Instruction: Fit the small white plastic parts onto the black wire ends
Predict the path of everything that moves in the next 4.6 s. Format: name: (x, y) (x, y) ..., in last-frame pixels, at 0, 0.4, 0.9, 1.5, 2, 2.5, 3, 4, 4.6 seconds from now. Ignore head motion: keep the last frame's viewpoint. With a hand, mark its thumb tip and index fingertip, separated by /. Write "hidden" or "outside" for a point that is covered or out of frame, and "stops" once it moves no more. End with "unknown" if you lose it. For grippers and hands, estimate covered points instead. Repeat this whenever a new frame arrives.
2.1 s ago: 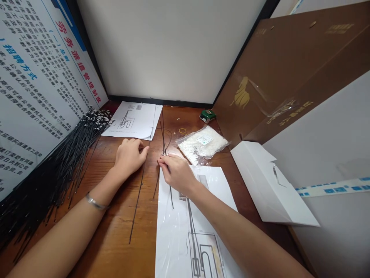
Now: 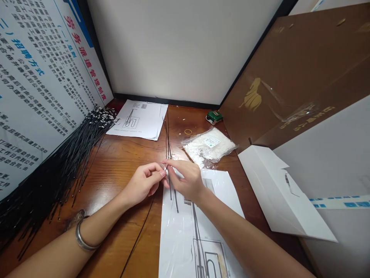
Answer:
thin black wire: (145, 222) (142, 222) (136, 222) (141, 224) (142, 224) (143, 224) (143, 224) (147, 224) (149, 226)
left hand: (168, 171)/(164, 179) (169, 170)/(166, 179) (166, 166)/(166, 170) (170, 168)/(168, 174) (168, 168)/(168, 175) (169, 168)/(168, 174) (169, 168)/(170, 175) (173, 173)/(168, 179) (171, 176)/(169, 180)
right hand: (171, 166)/(162, 163) (172, 166)/(164, 158) (172, 162)/(170, 160) (167, 168)/(164, 167) (167, 167)/(166, 168) (166, 167)/(167, 168) (169, 163)/(169, 165) stops

